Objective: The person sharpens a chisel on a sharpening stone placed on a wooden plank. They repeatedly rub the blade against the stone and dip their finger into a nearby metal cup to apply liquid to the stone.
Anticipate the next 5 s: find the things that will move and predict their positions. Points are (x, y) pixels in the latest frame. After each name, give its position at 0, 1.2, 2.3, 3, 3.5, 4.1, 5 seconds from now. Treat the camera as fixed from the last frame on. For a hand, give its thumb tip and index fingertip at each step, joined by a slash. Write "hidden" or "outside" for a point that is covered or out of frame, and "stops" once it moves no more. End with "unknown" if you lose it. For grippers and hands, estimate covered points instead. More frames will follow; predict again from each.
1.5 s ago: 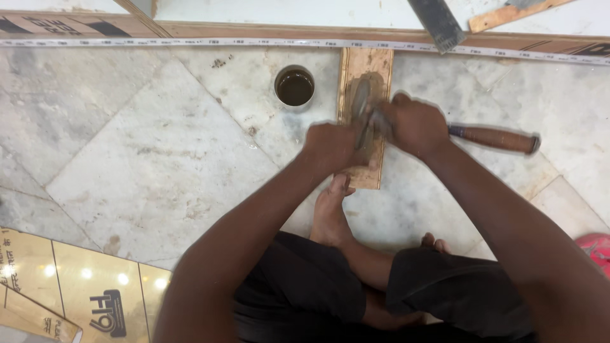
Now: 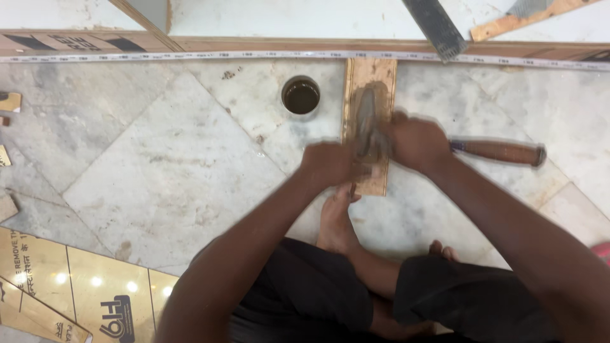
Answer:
wide chisel with brown wooden handle: (453, 145) (453, 119) (448, 157) (460, 123) (455, 146) (455, 141) (457, 133)
left hand: (376, 175)/(367, 139) (378, 155)/(368, 107) (366, 208)/(366, 142) (381, 161)/(372, 114) (365, 194)/(370, 139) (369, 185)/(371, 134) (375, 168)/(376, 120)
right hand: (379, 143)/(379, 128) (380, 119)/(378, 102) (376, 154)/(374, 133) (386, 126)/(385, 111) (380, 148)/(375, 129) (380, 140)/(378, 120) (385, 130)/(383, 111)

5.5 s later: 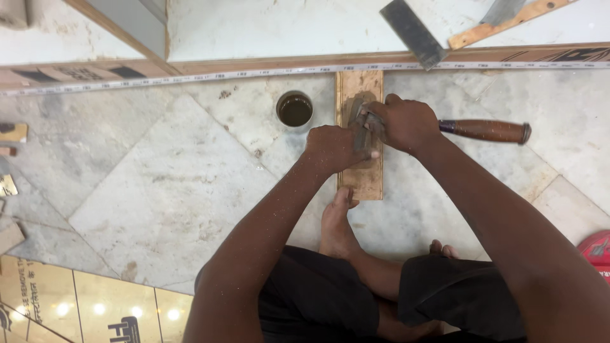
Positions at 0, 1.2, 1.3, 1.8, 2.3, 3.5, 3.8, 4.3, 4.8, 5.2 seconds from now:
wide chisel with brown wooden handle: (443, 126) (443, 150) (442, 134) (448, 115) (405, 184) (380, 115) (384, 90) (361, 83) (418, 138) (464, 163)
left hand: (374, 160)/(360, 117) (370, 186)/(354, 164) (375, 168)/(358, 131) (382, 152)/(361, 115) (385, 147)/(380, 119) (254, 89)/(248, 67) (192, 82)/(206, 70) (211, 80)/(227, 71) (274, 91)/(282, 87) (342, 125)/(334, 118)
right hand: (373, 124)/(370, 109) (373, 148)/(371, 131) (374, 130)/(373, 115) (374, 121)/(369, 108) (433, 121)/(388, 124) (353, 106)/(355, 86) (340, 113)/(337, 94) (324, 108)/(324, 101) (391, 136)/(392, 109) (422, 158)/(423, 131)

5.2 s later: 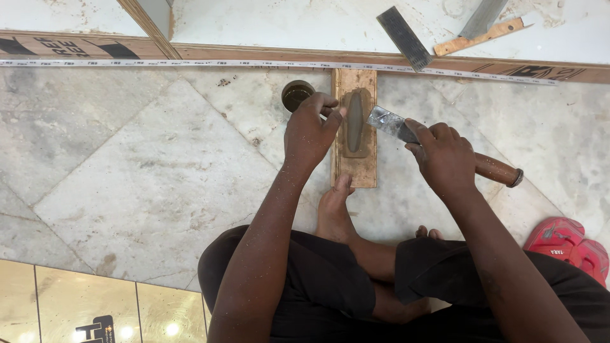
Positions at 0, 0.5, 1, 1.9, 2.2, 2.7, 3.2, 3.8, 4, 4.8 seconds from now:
wide chisel with brown wooden handle: (445, 151) (445, 156) (436, 160) (402, 169) (400, 167) (436, 139) (432, 134) (433, 120) (433, 143) (430, 134)
left hand: (343, 111)/(334, 105) (347, 120)/(337, 115) (346, 122)/(337, 117) (382, 141)/(377, 145) (380, 136)/(378, 139) (340, 110)/(334, 108) (363, 169)/(365, 133) (373, 146)/(367, 111) (368, 166)/(366, 130) (370, 160)/(363, 121)
right hand: (408, 147)/(410, 122) (413, 149)/(407, 130) (409, 156)/(402, 137) (412, 140)/(389, 147) (410, 132)/(391, 134) (383, 142)/(378, 120) (375, 140)/(372, 127) (378, 121)/(373, 109) (379, 146)/(376, 139) (375, 137)/(372, 128)

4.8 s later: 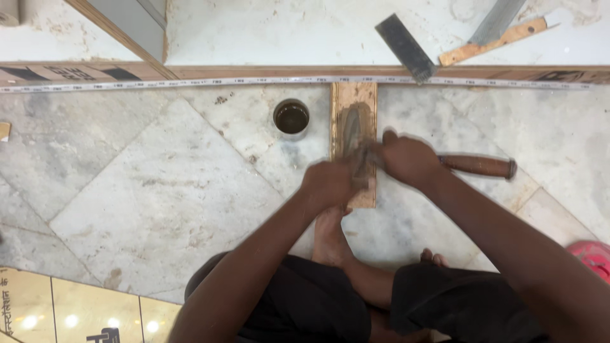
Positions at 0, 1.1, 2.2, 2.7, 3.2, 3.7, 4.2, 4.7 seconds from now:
wide chisel with brown wooden handle: (435, 160) (405, 148) (429, 175) (433, 159) (433, 145) (437, 144) (435, 171) (432, 183)
left hand: (366, 187)/(361, 143) (388, 177)/(375, 147) (367, 195)/(363, 150) (375, 182)/(362, 143) (380, 170)/(366, 128) (375, 171)/(364, 128) (369, 197)/(362, 150) (370, 209)/(363, 161)
right hand: (374, 161)/(372, 150) (377, 148)/(371, 131) (372, 165)/(363, 145) (373, 154)/(369, 138) (374, 142)/(370, 124) (374, 146)/(370, 129) (372, 166)/(369, 146) (372, 175)/(370, 159)

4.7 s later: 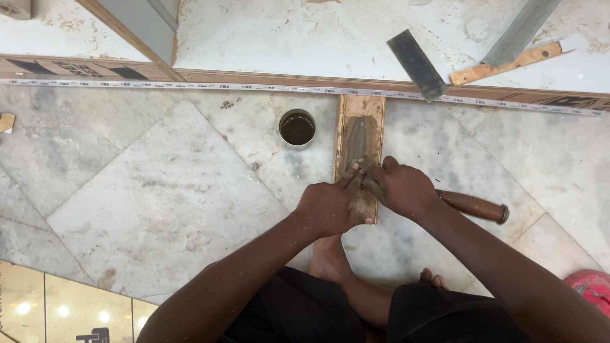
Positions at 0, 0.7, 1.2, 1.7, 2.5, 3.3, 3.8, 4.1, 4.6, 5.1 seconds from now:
wide chisel with brown wooden handle: (431, 192) (435, 163) (430, 181) (429, 183) (437, 185) (431, 179) (432, 185) (439, 161) (435, 180) (433, 184)
left hand: (366, 217)/(361, 168) (376, 191)/(363, 145) (366, 213)/(357, 164) (358, 210)/(358, 157) (371, 214)/(365, 165) (365, 203)/(362, 152) (369, 215)/(359, 166) (378, 189)/(366, 143) (365, 209)/(362, 160) (368, 221)/(359, 170)
right hand: (370, 183)/(368, 166) (372, 161)/(366, 144) (368, 176)/(366, 159) (369, 174)/(367, 158) (375, 178)/(370, 158) (370, 170)/(365, 158) (370, 181)/(362, 155) (375, 147)/(374, 135) (369, 173)/(364, 151) (370, 184)/(370, 168)

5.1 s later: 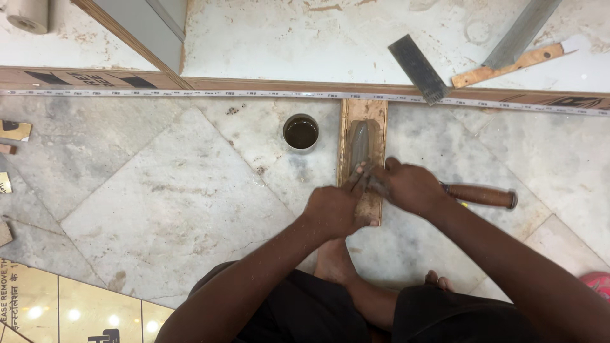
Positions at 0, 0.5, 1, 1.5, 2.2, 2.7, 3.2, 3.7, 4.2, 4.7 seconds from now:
wide chisel with brown wooden handle: (437, 188) (437, 168) (439, 155) (414, 206) (386, 196) (369, 116) (381, 135) (449, 188) (448, 200) (431, 203)
left hand: (371, 224)/(363, 173) (372, 199)/(365, 148) (379, 186)/(364, 142) (374, 167)/(372, 148) (342, 149)/(346, 145) (234, 98)/(243, 93) (249, 100)/(258, 99) (333, 134)/(330, 131) (346, 155)/(341, 147) (344, 148)/(339, 145)
right hand: (373, 187)/(373, 171) (375, 161)/(375, 145) (377, 155)/(371, 136) (428, 150)/(392, 156) (401, 162)/(377, 161) (327, 133)/(320, 129) (331, 142)/(332, 127) (397, 175)/(402, 149) (402, 176)/(395, 155) (396, 177)/(395, 159)

